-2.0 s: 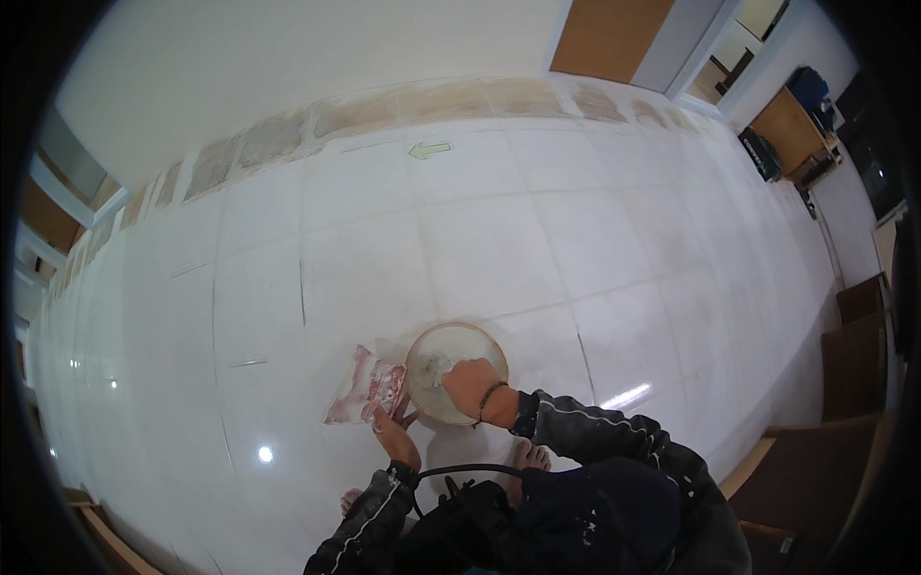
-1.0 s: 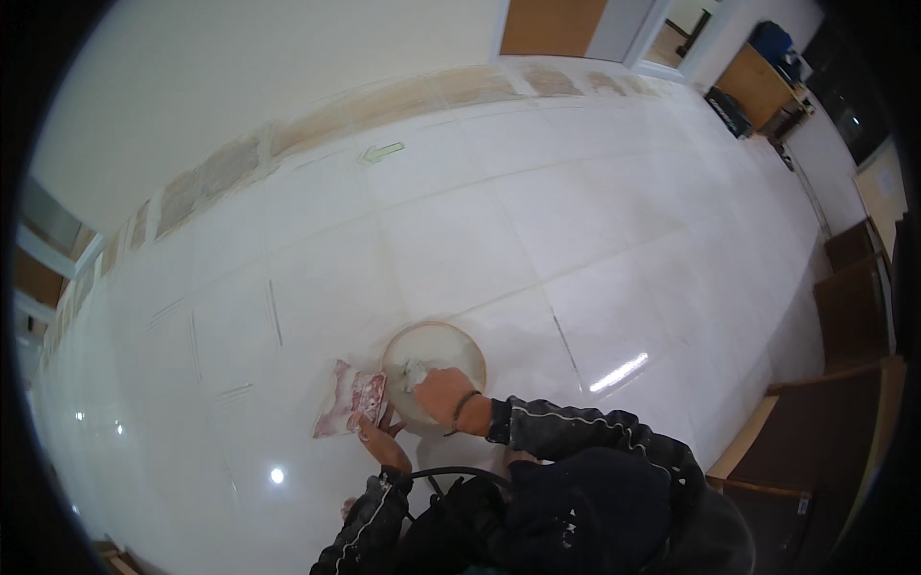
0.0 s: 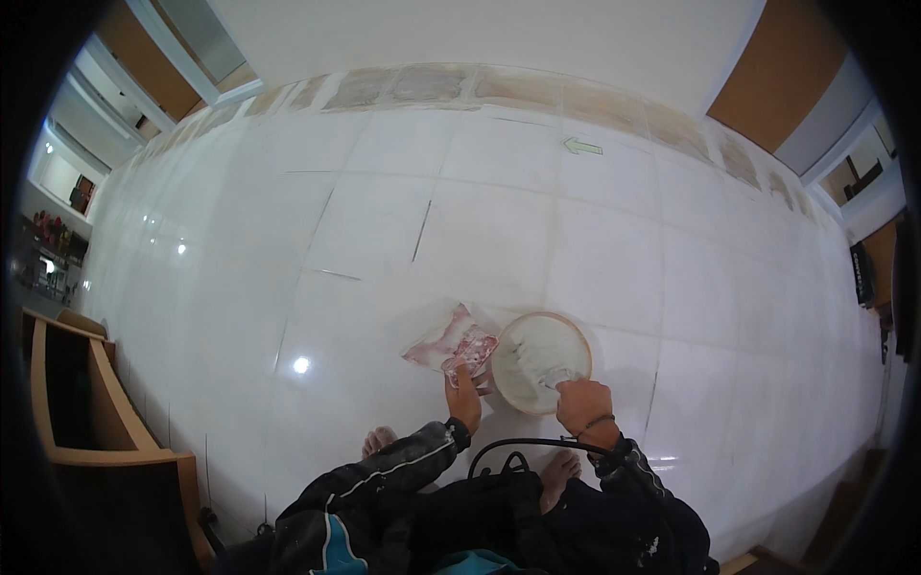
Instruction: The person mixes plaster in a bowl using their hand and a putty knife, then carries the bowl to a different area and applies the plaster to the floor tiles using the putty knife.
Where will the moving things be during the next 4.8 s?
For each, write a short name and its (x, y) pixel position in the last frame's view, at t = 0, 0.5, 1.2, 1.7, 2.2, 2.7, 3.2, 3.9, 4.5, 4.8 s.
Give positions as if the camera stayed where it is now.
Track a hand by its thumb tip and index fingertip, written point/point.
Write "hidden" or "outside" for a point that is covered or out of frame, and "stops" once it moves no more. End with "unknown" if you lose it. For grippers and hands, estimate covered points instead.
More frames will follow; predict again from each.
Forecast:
wide red plastic scraper: (455, 345) (457, 343) (455, 345) (465, 341) (464, 347) (430, 313) (444, 346) (474, 361) (488, 349) (516, 338)
wooden-handled putty knife: (551, 379) (535, 369) (543, 375) (582, 397) (534, 390) (527, 387) (536, 396) (511, 378) (519, 407) (398, 379)
left hand: (460, 361)/(464, 357) (462, 359)/(466, 352) (462, 362)/(465, 354) (455, 353)/(464, 344) (454, 353)/(462, 347) (423, 334)/(421, 318) (425, 332)/(436, 329) (467, 346)/(475, 341) (458, 337)/(467, 329) (484, 359)/(495, 344)
right hand: (564, 398)/(563, 394) (547, 390)/(545, 386) (556, 400)/(553, 394) (590, 401)/(590, 409) (541, 400)/(546, 404) (542, 399)/(537, 405) (553, 413)/(545, 405) (533, 408)/(530, 391) (514, 427)/(529, 408) (480, 375)/(486, 356)

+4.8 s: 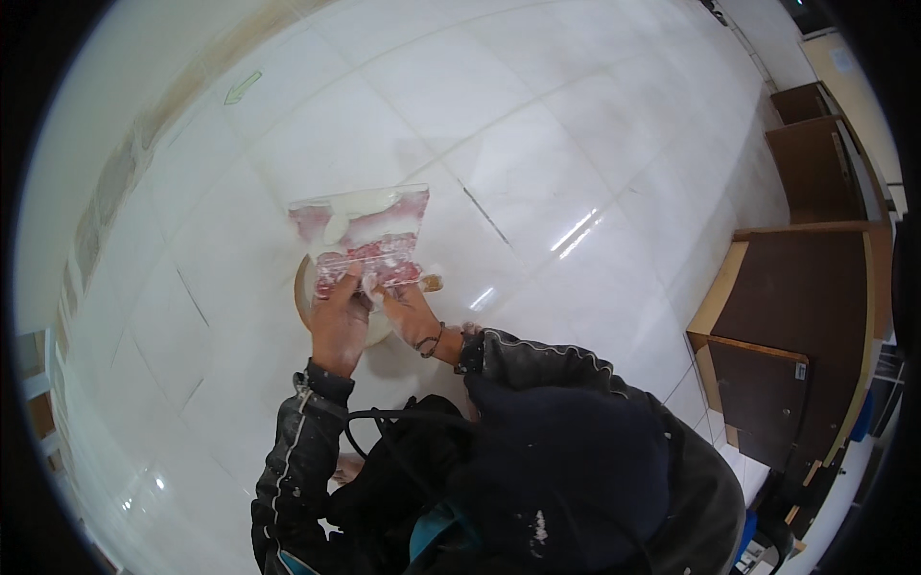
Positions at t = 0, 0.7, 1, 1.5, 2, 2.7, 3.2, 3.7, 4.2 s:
round plaster bowl: (328, 295) (346, 294) (334, 311) (295, 347) stops
wide red plastic scraper: (363, 237) (470, 180) (469, 181) (451, 212) (458, 190) (484, 234) (483, 185) (517, 268) (476, 180)
left hand: (353, 272)/(354, 255) (311, 329)/(299, 312) (297, 346)/(290, 329) (233, 396)/(229, 385) (287, 433)/(287, 422) (240, 453)/(239, 433) (250, 425)/(251, 410) (234, 452)/(235, 441) (272, 391)/(268, 385)
right hand: (365, 286)/(359, 271) (481, 195)/(485, 185) (483, 203)/(482, 192) (474, 227)/(470, 214) (477, 217)/(472, 204) (483, 271)/(486, 244) (514, 195)/(491, 182) (548, 269)/(519, 266) (508, 184)/(482, 173)

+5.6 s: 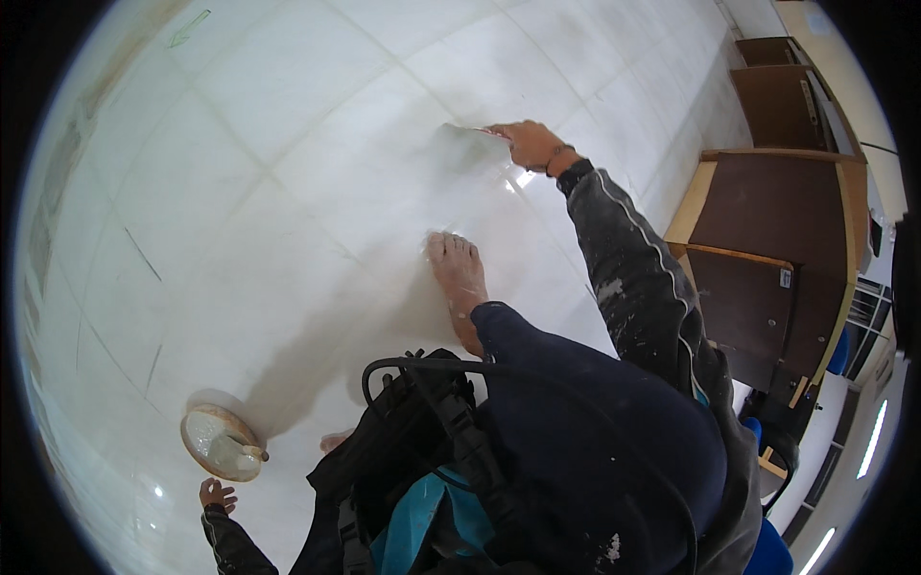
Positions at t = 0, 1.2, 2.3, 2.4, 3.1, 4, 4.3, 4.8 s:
wide red plastic scraper: (478, 132) (344, 154) (314, 178) (357, 160) (242, 199) (169, 244) (188, 231) (148, 253)
left hand: (212, 478)/(209, 476) (202, 499)/(190, 479) (227, 559)/(195, 535) (240, 558)/(214, 535) (314, 548)/(302, 539) (387, 517)/(384, 509) (396, 521)/(394, 509) (396, 519)/(394, 507)
right hand: (514, 150)/(485, 130) (374, 163)/(345, 155) (343, 190)/(310, 176) (359, 161)/(348, 141) (281, 196)/(247, 189) (182, 225)/(170, 249) (196, 200)/(187, 228) (150, 218)/(143, 249)

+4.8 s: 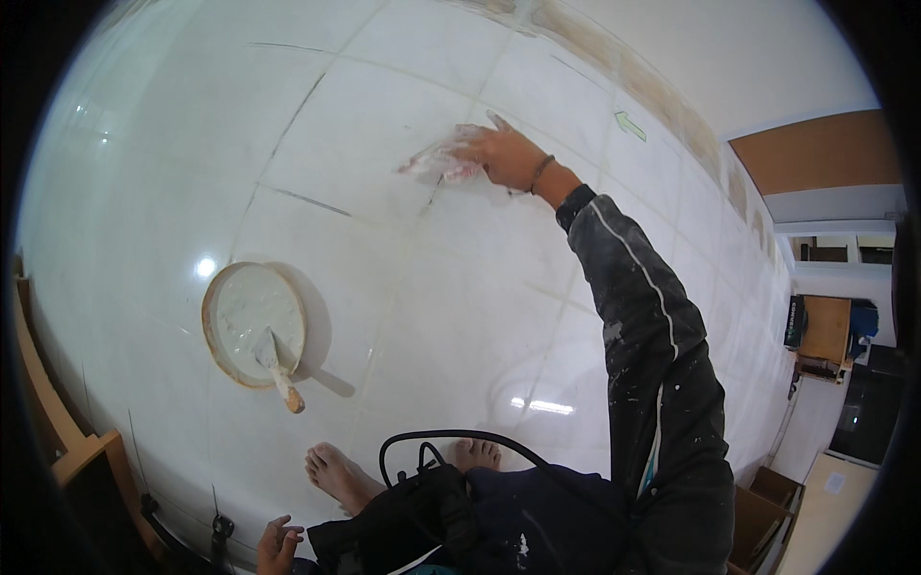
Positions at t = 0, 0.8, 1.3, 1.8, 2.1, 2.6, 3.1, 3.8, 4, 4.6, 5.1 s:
wide red plastic scraper: (445, 160) (472, 162) (439, 185) (483, 174) (470, 156) (482, 138) (431, 175) (459, 223) (475, 230) (460, 200) (444, 141)
right hand: (487, 157)/(448, 151) (523, 173)/(488, 161) (478, 195)/(452, 181) (523, 176)/(490, 167) (498, 167)/(472, 159) (520, 152)/(491, 136) (463, 183)/(451, 170) (498, 233)/(466, 234) (515, 238)/(482, 239) (493, 228)/(469, 206) (467, 160)/(445, 139)

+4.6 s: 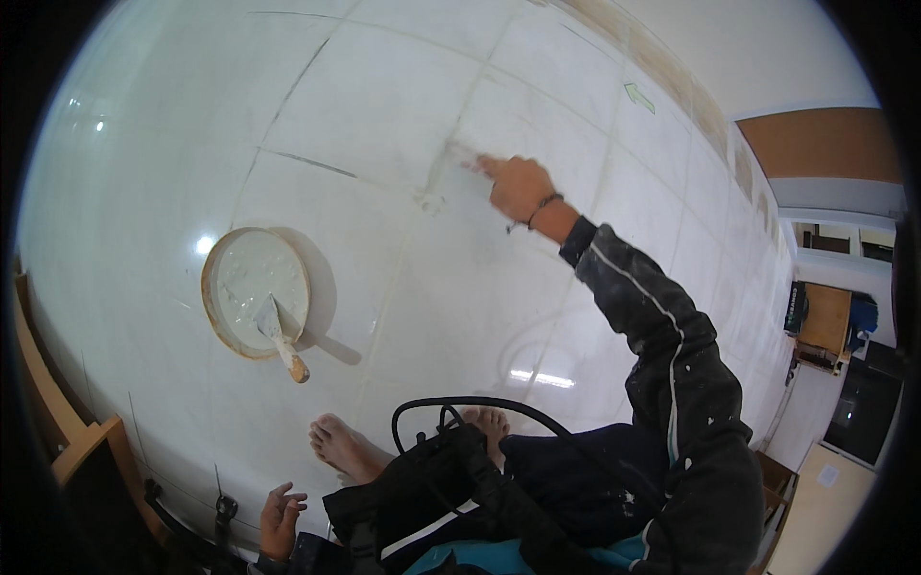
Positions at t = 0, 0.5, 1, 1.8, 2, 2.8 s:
wide red plastic scraper: (471, 160) (454, 101) (445, 201) (477, 164) (477, 83) (463, 155)
left hand: (293, 501)/(288, 486) (293, 499)/(289, 483) (274, 461)/(269, 442) (258, 435)/(256, 418) (250, 409)/(249, 391) (235, 406)/(242, 395)
right hand: (504, 188)/(479, 167) (478, 120)/(455, 99) (465, 201)/(447, 190) (519, 159)/(489, 149) (506, 108)/(484, 92) (498, 177)/(471, 170)

